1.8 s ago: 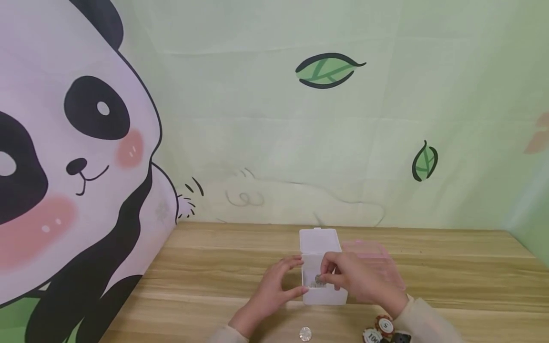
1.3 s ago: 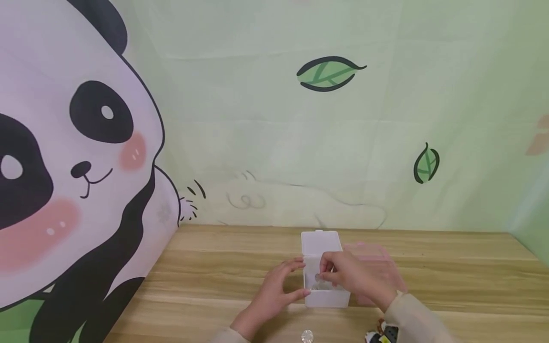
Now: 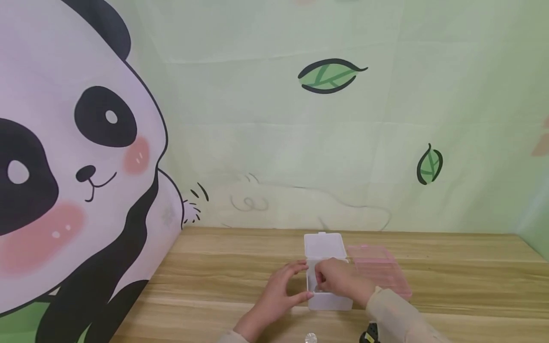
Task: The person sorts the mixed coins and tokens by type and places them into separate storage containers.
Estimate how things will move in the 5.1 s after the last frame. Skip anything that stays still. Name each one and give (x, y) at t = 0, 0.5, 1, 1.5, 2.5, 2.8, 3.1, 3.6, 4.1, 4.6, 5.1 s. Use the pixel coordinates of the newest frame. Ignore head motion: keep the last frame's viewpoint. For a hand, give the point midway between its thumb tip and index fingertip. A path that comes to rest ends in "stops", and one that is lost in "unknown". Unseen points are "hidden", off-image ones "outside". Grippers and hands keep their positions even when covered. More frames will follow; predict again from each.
right hand: (314, 277) (315, 275) (315, 272) (314, 271) (307, 307) (306, 319) (306, 324) stops

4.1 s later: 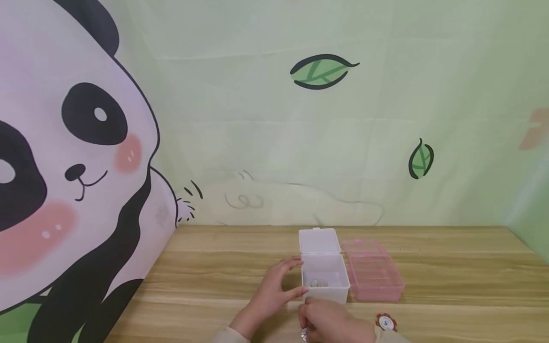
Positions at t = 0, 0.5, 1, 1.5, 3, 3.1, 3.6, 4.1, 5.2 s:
silver coin: (305, 333) (305, 332) (306, 331) hidden (313, 285) (313, 282) (313, 278) (311, 279) (313, 283)
right hand: (302, 322) (302, 321) (301, 321) (300, 321) (307, 274) (307, 272) (309, 267) (308, 270) (312, 271)

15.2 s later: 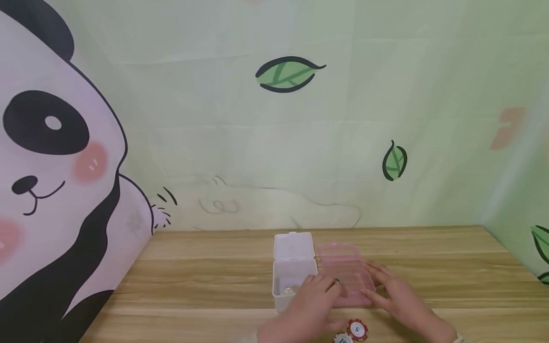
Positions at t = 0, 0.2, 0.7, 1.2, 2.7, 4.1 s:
left hand: (336, 297) (337, 306) (338, 324) (340, 331) (328, 325) (335, 318)

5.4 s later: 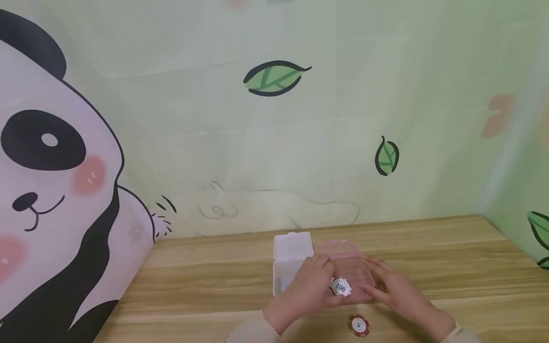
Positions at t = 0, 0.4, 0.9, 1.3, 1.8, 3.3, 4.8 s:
white poker chip: (341, 287) (339, 279) (346, 273) (348, 274) (348, 282) stops
left hand: (330, 279) (329, 271) (335, 266) (337, 267) (337, 267) (333, 269) (349, 318)

